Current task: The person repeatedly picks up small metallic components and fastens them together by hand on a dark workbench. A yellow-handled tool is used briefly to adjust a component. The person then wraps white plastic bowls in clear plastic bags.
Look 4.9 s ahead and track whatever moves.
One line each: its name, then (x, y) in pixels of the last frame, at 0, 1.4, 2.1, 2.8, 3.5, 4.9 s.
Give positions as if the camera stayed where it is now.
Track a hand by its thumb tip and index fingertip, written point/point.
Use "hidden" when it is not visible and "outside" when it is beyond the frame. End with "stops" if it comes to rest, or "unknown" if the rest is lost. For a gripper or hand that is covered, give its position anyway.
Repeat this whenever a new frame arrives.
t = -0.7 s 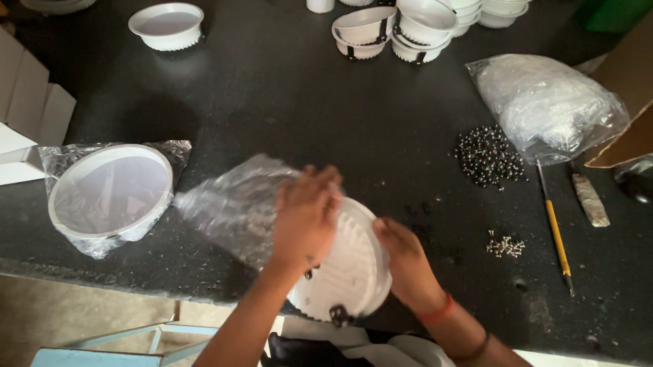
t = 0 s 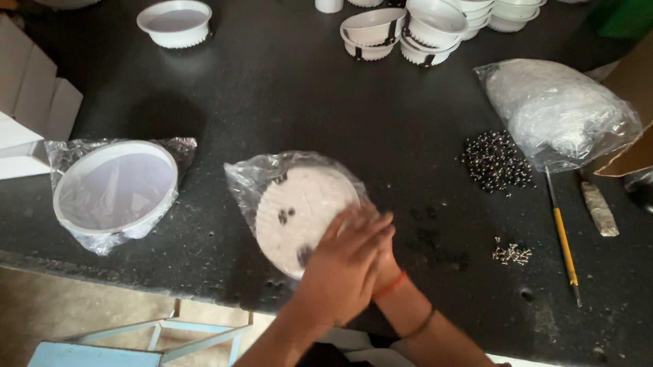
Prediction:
white round plastic bowl with black clips: (308, 220) (286, 199) (319, 249) (319, 219) (318, 213) (113, 170)
clear plastic bag: (291, 204) (295, 226) (318, 222) (324, 189) (315, 217) (107, 175)
left hand: (375, 252)/(381, 226) (237, 299)/(209, 261) (327, 302)/(302, 194) (318, 253)/(297, 184) (301, 222)/(314, 188) (41, 178)/(29, 184)
right hand: (362, 222)/(343, 207) (383, 265)/(376, 226) (338, 184)/(342, 178) (346, 182)/(341, 163) (326, 226)/(334, 207) (312, 209)/(311, 196)

